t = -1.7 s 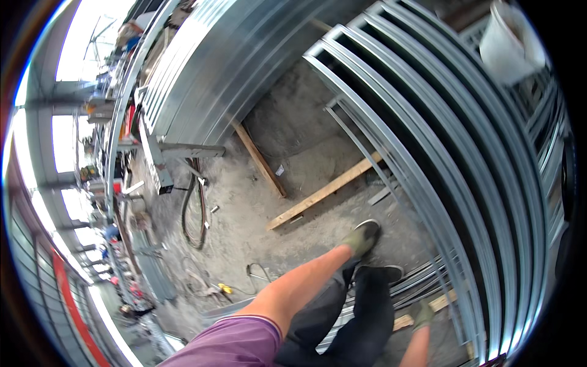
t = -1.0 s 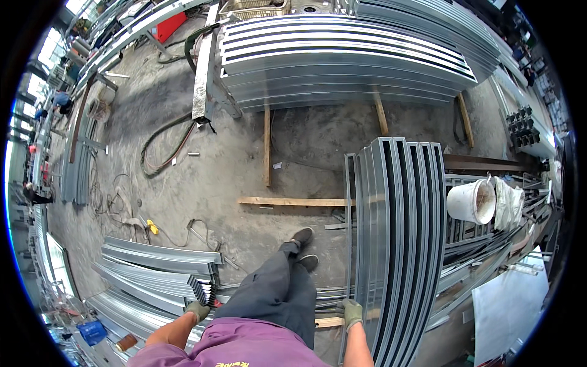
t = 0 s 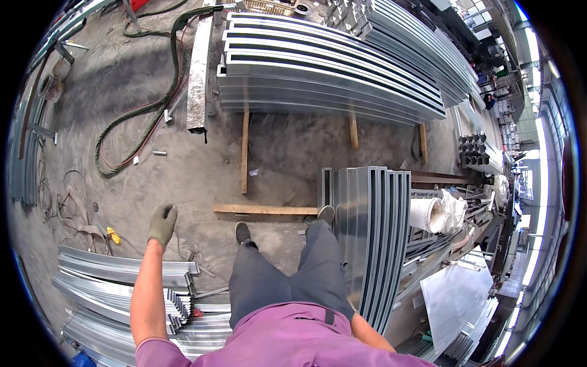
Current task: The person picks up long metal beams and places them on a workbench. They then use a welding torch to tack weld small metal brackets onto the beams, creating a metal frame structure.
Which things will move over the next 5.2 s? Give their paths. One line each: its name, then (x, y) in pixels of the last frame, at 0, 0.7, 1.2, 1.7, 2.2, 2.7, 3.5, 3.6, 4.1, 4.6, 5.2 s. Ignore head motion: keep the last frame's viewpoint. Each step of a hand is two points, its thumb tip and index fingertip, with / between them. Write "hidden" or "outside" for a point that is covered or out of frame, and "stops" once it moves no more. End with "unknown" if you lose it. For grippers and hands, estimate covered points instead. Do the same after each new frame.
left hand: (175, 210)/(171, 205) (197, 296)/(201, 297) (185, 213)/(168, 212) (208, 134)/(183, 125) (210, 133)/(191, 132) (169, 155)/(157, 158) (318, 220)/(315, 227) (323, 214)/(321, 222) (324, 207)/(326, 208) (301, 244)/(305, 242) (256, 274)/(268, 272)
right hand: (331, 299)/(331, 301) (328, 258)/(331, 260) (334, 225)/(335, 228) (359, 204)/(355, 211) (341, 209)/(338, 215) (338, 194)/(336, 199) (365, 145)/(366, 148) (361, 127)/(362, 129) (291, 91)/(292, 94) (224, 129)/(227, 127) (166, 147)/(172, 145)

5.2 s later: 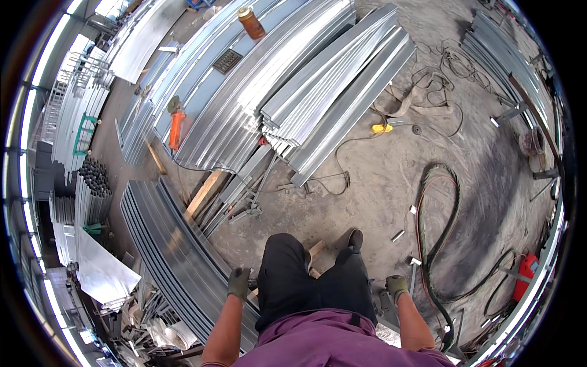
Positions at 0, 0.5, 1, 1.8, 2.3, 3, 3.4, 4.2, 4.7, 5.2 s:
long galvanized steel channel beam: (356, 103) (356, 103) (356, 103) (356, 103) (356, 103) (356, 103) (354, 136) (404, 117) (436, 146) (441, 137)
left hand: (248, 269)/(243, 268) (278, 202)/(279, 208) (293, 192)/(292, 197) (303, 186)/(303, 189) (304, 182)/(306, 185) (312, 188)/(312, 190) (319, 195)/(320, 197) (354, 213)/(360, 215) (384, 177)/(378, 179) (422, 120)/(415, 136)
right hand: (387, 277)/(385, 279) (355, 229)/(355, 229) (325, 231)/(325, 234) (331, 208)/(327, 212) (330, 206)/(327, 211) (331, 207)/(327, 211) (334, 213)/(331, 218) (384, 181)/(382, 186) (414, 232)/(421, 241) (427, 234)/(425, 246)

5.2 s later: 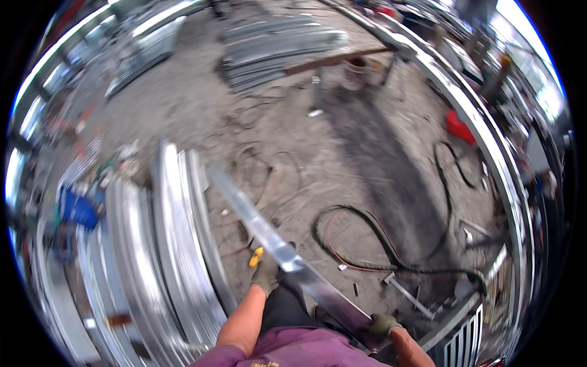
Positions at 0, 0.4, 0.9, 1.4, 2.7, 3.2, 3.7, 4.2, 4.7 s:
long galvanized steel channel beam: (288, 261) (284, 229) (338, 222) (420, 143) (478, 97) (478, 89) (476, 78) stops
left hand: (264, 257)/(275, 263) (241, 235)/(257, 240) (268, 233)/(283, 238) (353, 140)/(372, 140) (450, 127)/(458, 134) (450, 123)/(461, 129) (454, 108)/(460, 118) (463, 117)/(461, 123) (462, 114)/(460, 121)
right hand: (358, 326)/(369, 320) (357, 340)/(370, 338) (402, 350)/(412, 344) (441, 259)/(443, 249) (480, 170)/(474, 170) (484, 152)/(479, 155) (483, 145)/(478, 150) stops

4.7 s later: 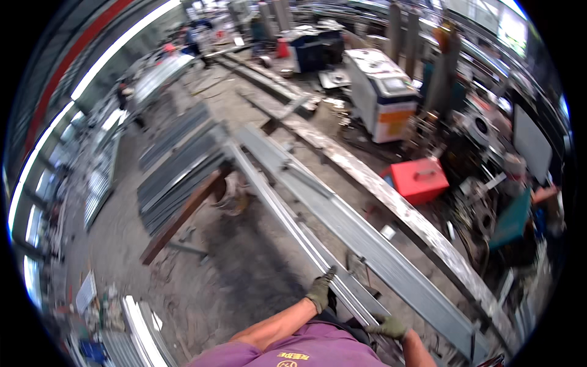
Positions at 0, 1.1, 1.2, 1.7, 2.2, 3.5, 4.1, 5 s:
long galvanized steel channel beam: (305, 252) (325, 322) (326, 322) (324, 322) (295, 272) (295, 269) (354, 323) (370, 320)
long galvanized steel channel beam: (313, 250) (337, 296) (337, 296) (335, 296) (307, 261) (359, 302) stops
left hand: (330, 269)/(335, 274) (300, 267)/(299, 277) (300, 267)/(299, 277) (297, 266)/(301, 274) (307, 269)/(311, 273) (318, 282)/(312, 298) (310, 271)/(299, 280) (310, 250)/(305, 261)
right hand: (363, 330)/(368, 317) (365, 310)/(365, 307) (364, 309)/(364, 306) (362, 306)/(362, 304) (376, 313)/(381, 304) (366, 341)/(376, 327) (364, 338)/(365, 331) outside

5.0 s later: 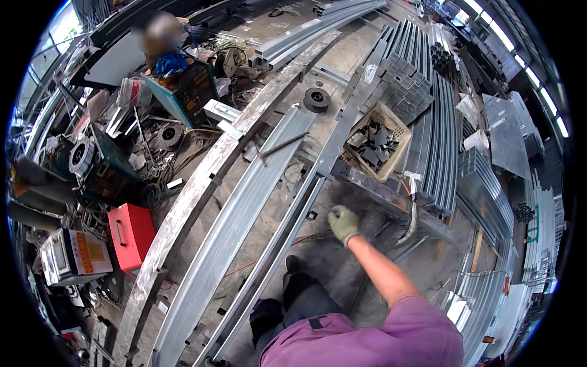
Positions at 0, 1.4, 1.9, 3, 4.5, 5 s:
long galvanized steel channel beam: (268, 275) (272, 274) (274, 280) (286, 236) (283, 256) (278, 255)
long galvanized steel channel beam: (257, 268) (257, 268) (266, 277) (253, 247) (241, 289) (241, 279)
left hand: (207, 356)/(218, 360) (227, 335)/(230, 345) (258, 295)/(247, 283) (280, 233)/(264, 229) (277, 244)/(266, 240) (283, 234)/(271, 233)
right hand: (328, 213)/(331, 210) (302, 217)/(314, 216) (307, 210)/(314, 214) (323, 209)/(324, 210) (367, 151)/(365, 148) (384, 148)/(376, 149)

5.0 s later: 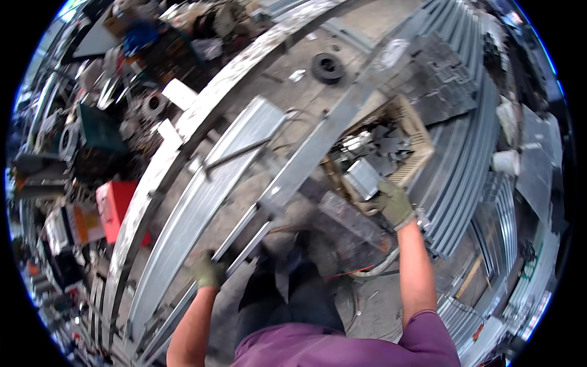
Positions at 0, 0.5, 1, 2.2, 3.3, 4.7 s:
small metal bracket plate: (363, 178) (272, 204) (277, 205) (274, 207) (265, 212) (268, 206)
left hand: (226, 258)/(214, 253) (231, 257)/(218, 249) (232, 263)/(226, 251) (230, 264)/(225, 252) (251, 264)/(241, 246) (243, 249)/(235, 236)
right hand: (378, 183)/(367, 179) (277, 210)/(286, 204) (273, 212)/(282, 200) (271, 212)/(281, 207) (289, 234)/(293, 214) (270, 214)/(268, 202)

